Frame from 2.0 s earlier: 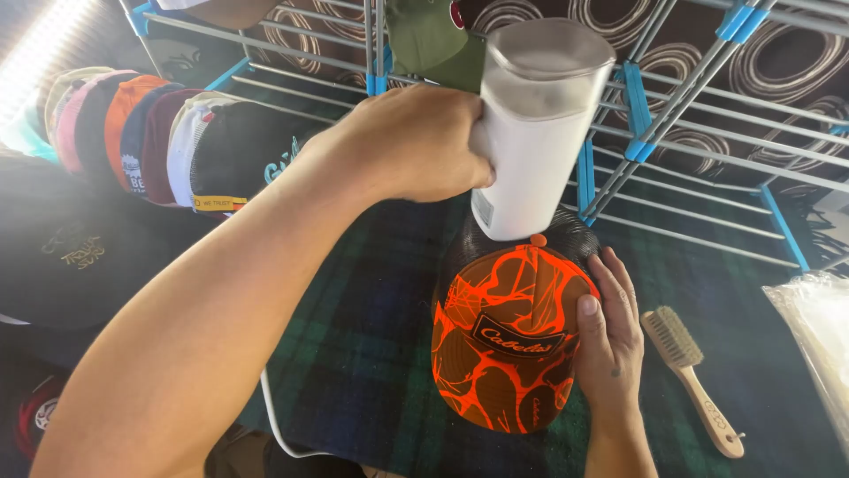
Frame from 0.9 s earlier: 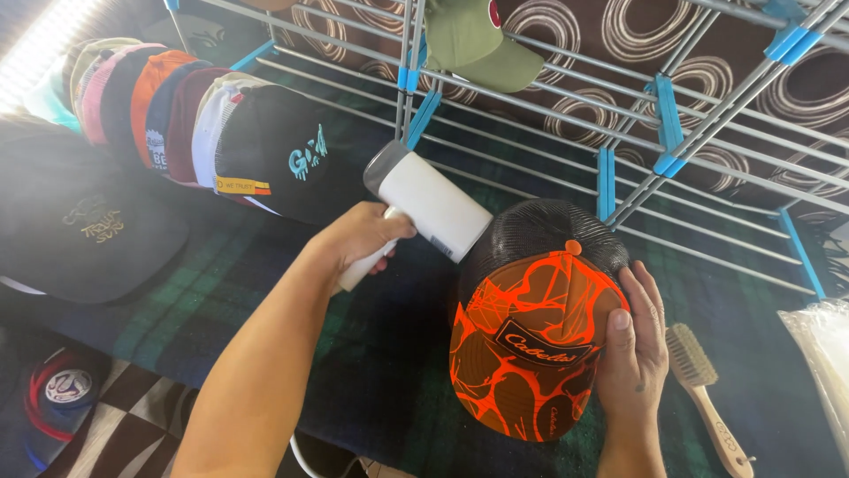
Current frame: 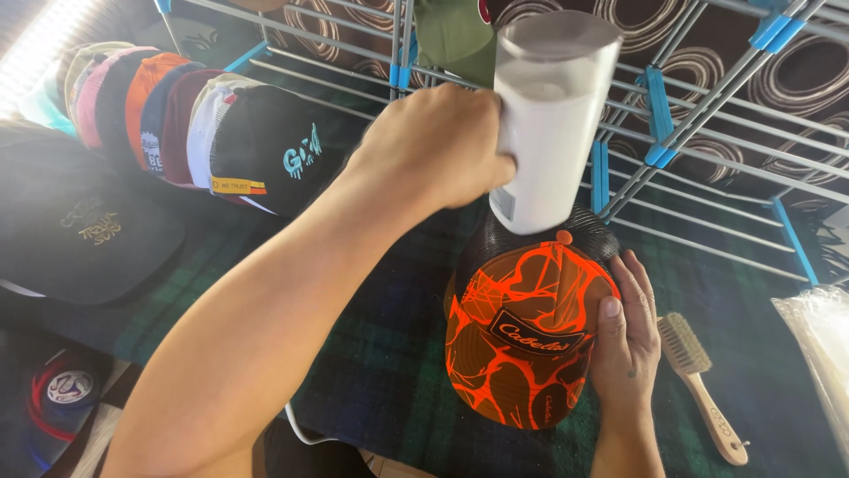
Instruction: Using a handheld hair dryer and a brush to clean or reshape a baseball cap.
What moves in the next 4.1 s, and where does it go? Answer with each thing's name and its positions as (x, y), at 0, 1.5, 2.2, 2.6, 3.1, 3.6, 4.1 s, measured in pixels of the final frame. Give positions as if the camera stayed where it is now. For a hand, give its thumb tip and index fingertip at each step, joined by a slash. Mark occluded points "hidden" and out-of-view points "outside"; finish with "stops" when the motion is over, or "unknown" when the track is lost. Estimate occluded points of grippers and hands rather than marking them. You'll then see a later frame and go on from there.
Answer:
white handheld dryer/steamer: (547, 135) (554, 111) (582, 116) (533, 141) (704, 51) outside (690, 151)
left hand: (487, 162)/(473, 145) (501, 143)/(489, 100) (546, 124)/(547, 107) (505, 157)/(495, 140) (627, 138)/(618, 87) outside (509, 419)/(503, 378)
right hand: (611, 300)/(615, 261) (618, 305)/(621, 269) (611, 305)/(614, 268) (613, 305)/(614, 266) (673, 268)/(710, 174) outside (724, 188)/(704, 174)

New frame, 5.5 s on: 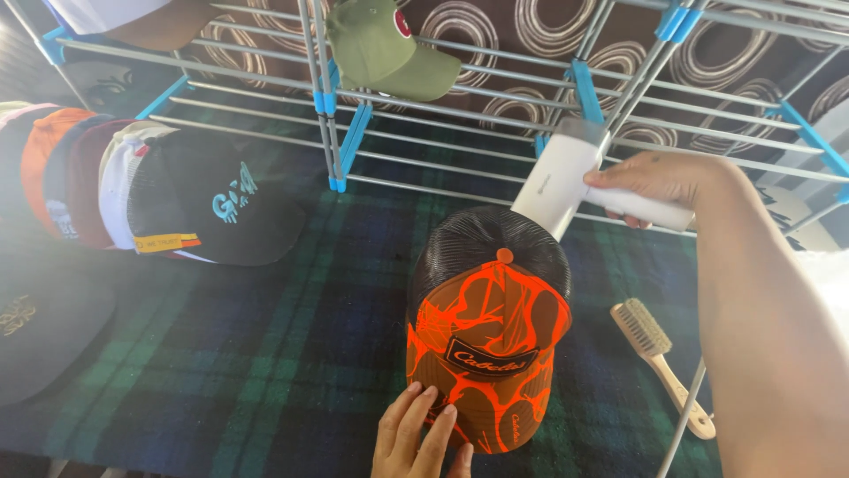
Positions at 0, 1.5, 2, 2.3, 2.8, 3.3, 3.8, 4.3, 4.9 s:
white handheld dryer/steamer: (561, 183) (582, 224) (673, 188) (629, 191) (677, 300) (727, 265) (667, 230) (648, 339) (682, 253)
left hand: (468, 444)/(453, 411) (463, 443)/(466, 414) stops
right hand: (585, 179)/(609, 212) (603, 230)/(601, 262) (700, 221)/(679, 206) (658, 236)/(646, 183) (696, 338)/(679, 337) (745, 313)/(725, 325) (695, 278)/(693, 284) (652, 377)/(633, 380) (700, 317)/(700, 269)

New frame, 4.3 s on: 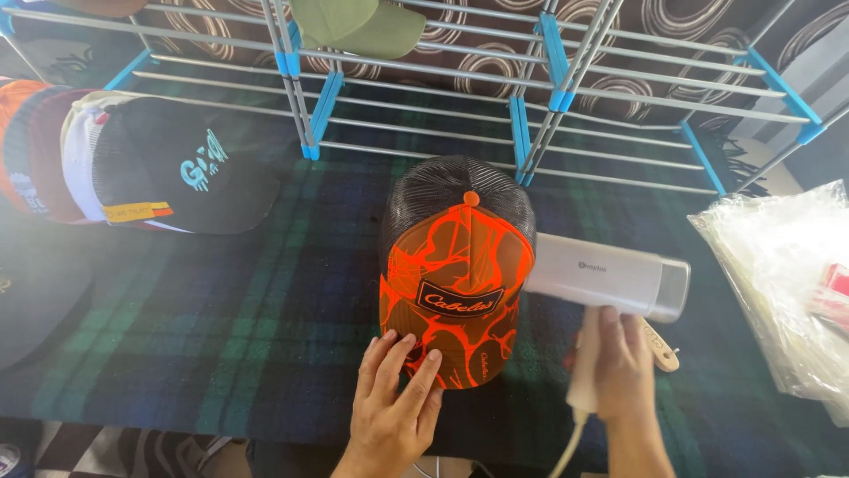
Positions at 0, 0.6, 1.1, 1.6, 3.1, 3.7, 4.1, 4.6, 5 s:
white handheld dryer/steamer: (608, 276) (625, 179) (634, 250) (612, 283) (581, 112) (580, 193) (650, 141) (551, 107) (574, 117)
left hand: (439, 382)/(436, 353) (437, 382)/(435, 353) (433, 382)/(434, 353) (429, 389)/(435, 352) (415, 149)/(437, 180) (414, 151)/(436, 178) (412, 152)/(432, 179) (412, 151)/(434, 184) (411, 152)/(436, 184)
right hand: (611, 310)/(596, 316) (639, 236)/(645, 196) (634, 286)/(615, 286) (623, 314)/(600, 321) (613, 126)/(606, 137) (600, 209)/(586, 229) (670, 181)/(664, 189) (580, 124)/(604, 100) (602, 130)/(599, 144)

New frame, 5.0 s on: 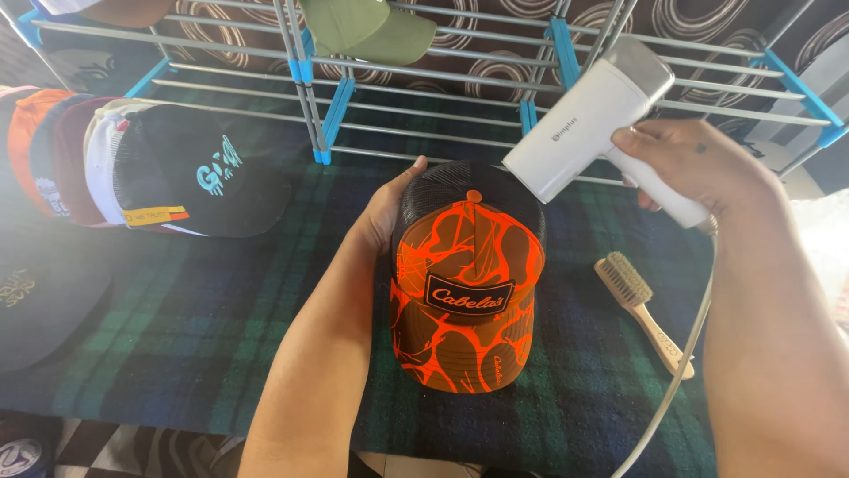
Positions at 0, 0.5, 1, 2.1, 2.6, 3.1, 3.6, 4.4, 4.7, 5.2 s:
white handheld dryer/steamer: (588, 122) (591, 213) (649, 170) (653, 278) (586, 136) (642, 241) (643, 269) (606, 132) (591, 197) (645, 284)
left hand: (423, 157)/(447, 189) (426, 152)/(464, 180) (426, 158)/(445, 184) (425, 156)/(444, 183) (426, 155)/(465, 177) (424, 156)/(458, 173) (424, 153)/(445, 184) (426, 154)/(463, 177) (428, 151)/(468, 176) (420, 155)/(449, 180)
right hand: (616, 135)/(613, 149) (606, 231)/(593, 249) (676, 204)/(665, 198) (668, 316)/(650, 331) (615, 172)/(611, 161) (652, 279)/(637, 294) (649, 304)/(631, 312) (632, 151)/(625, 159) (613, 215)/(600, 233) (657, 316)/(632, 329)

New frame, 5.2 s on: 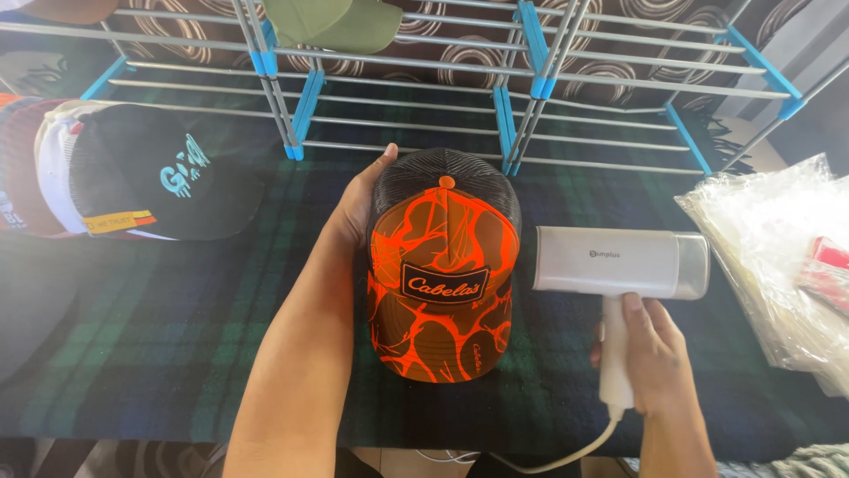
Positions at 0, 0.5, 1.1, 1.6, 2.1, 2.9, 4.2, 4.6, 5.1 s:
white handheld dryer/steamer: (618, 262) (596, 205) (594, 133) (484, 64) (547, 163) (497, 128) (596, 218) (619, 297) (609, 378)
left hand: (389, 145)/(422, 170) (397, 140)/(437, 166) (393, 144)/(415, 174) (390, 143)/(431, 161) (391, 143)/(417, 176) (389, 148)/(426, 167) (387, 147)/(406, 178) (385, 155)/(406, 182) (297, 222)/(328, 237)
right hand: (631, 292)/(609, 306) (606, 230)/(583, 249) (614, 153)/(607, 164) (512, 55)/(521, 78) (564, 166)/(564, 184) (530, 160)/(548, 136) (590, 282)/(610, 255) (623, 350)/(633, 336) (583, 430)/(601, 390)

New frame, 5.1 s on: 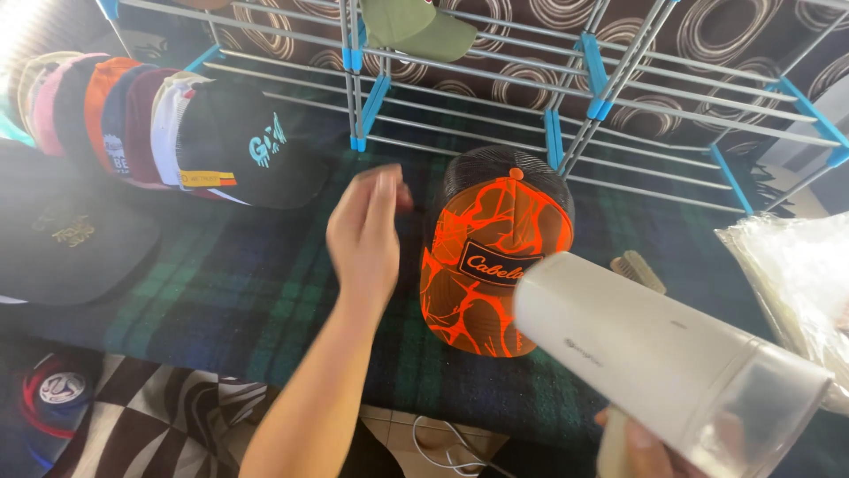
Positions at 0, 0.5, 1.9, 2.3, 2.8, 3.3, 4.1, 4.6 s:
white handheld dryer/steamer: (657, 361) (336, 292) (394, 253) (383, 295) (471, 169) (377, 275) (563, 124) (449, 339)
right hand: (629, 403)/(645, 375) (408, 405)/(416, 360) (551, 180)/(540, 169) (548, 181)/(536, 168) (552, 181)/(542, 168) (557, 181)/(545, 171) (563, 188)/(563, 208) (557, 181)/(546, 168)

